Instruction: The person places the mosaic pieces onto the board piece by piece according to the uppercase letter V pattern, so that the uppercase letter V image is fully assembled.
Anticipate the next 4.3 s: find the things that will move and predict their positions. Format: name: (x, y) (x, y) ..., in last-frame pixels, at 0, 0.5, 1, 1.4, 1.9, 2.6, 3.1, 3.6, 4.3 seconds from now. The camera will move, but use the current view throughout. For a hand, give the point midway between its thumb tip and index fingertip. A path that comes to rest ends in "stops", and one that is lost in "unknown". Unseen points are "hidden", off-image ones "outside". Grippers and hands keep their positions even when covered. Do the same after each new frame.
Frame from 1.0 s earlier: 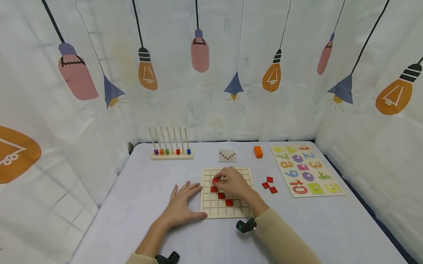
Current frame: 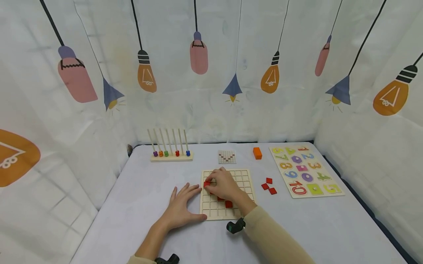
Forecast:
right hand: (198, 187) (198, 187) (198, 186) (202, 186) (210, 184) (223, 184) (233, 184) (241, 185) (250, 187)

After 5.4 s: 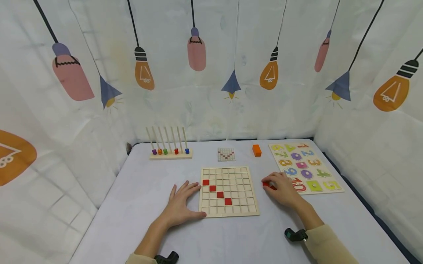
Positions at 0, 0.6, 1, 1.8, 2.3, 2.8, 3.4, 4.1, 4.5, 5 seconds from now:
red square mosaic tile: (266, 183) (262, 182) (256, 183) (242, 189) (236, 192) stops
right hand: (257, 186) (253, 186) (247, 188) (232, 194) (226, 196) (225, 197) (226, 196) (237, 191) (243, 190) (249, 189)

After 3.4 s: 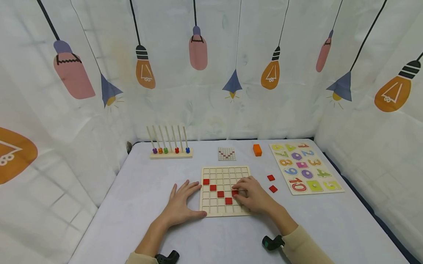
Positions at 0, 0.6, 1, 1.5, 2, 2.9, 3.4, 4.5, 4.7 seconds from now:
red square mosaic tile: (273, 189) (273, 189) (273, 189) (273, 189) (273, 189) (273, 188) (274, 188) (262, 185) (257, 185)
right hand: (227, 195) (238, 190) (244, 190) (250, 189) (259, 189) (266, 191) (268, 192) (255, 189) (250, 189)

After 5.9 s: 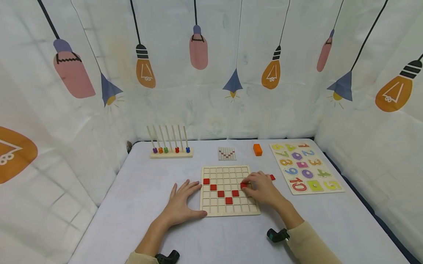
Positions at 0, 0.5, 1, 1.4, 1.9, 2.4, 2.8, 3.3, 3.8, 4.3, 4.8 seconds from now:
right hand: (236, 189) (234, 189) (233, 189) (234, 189) (238, 186) (246, 183) (252, 182) (258, 181) (262, 180) stops

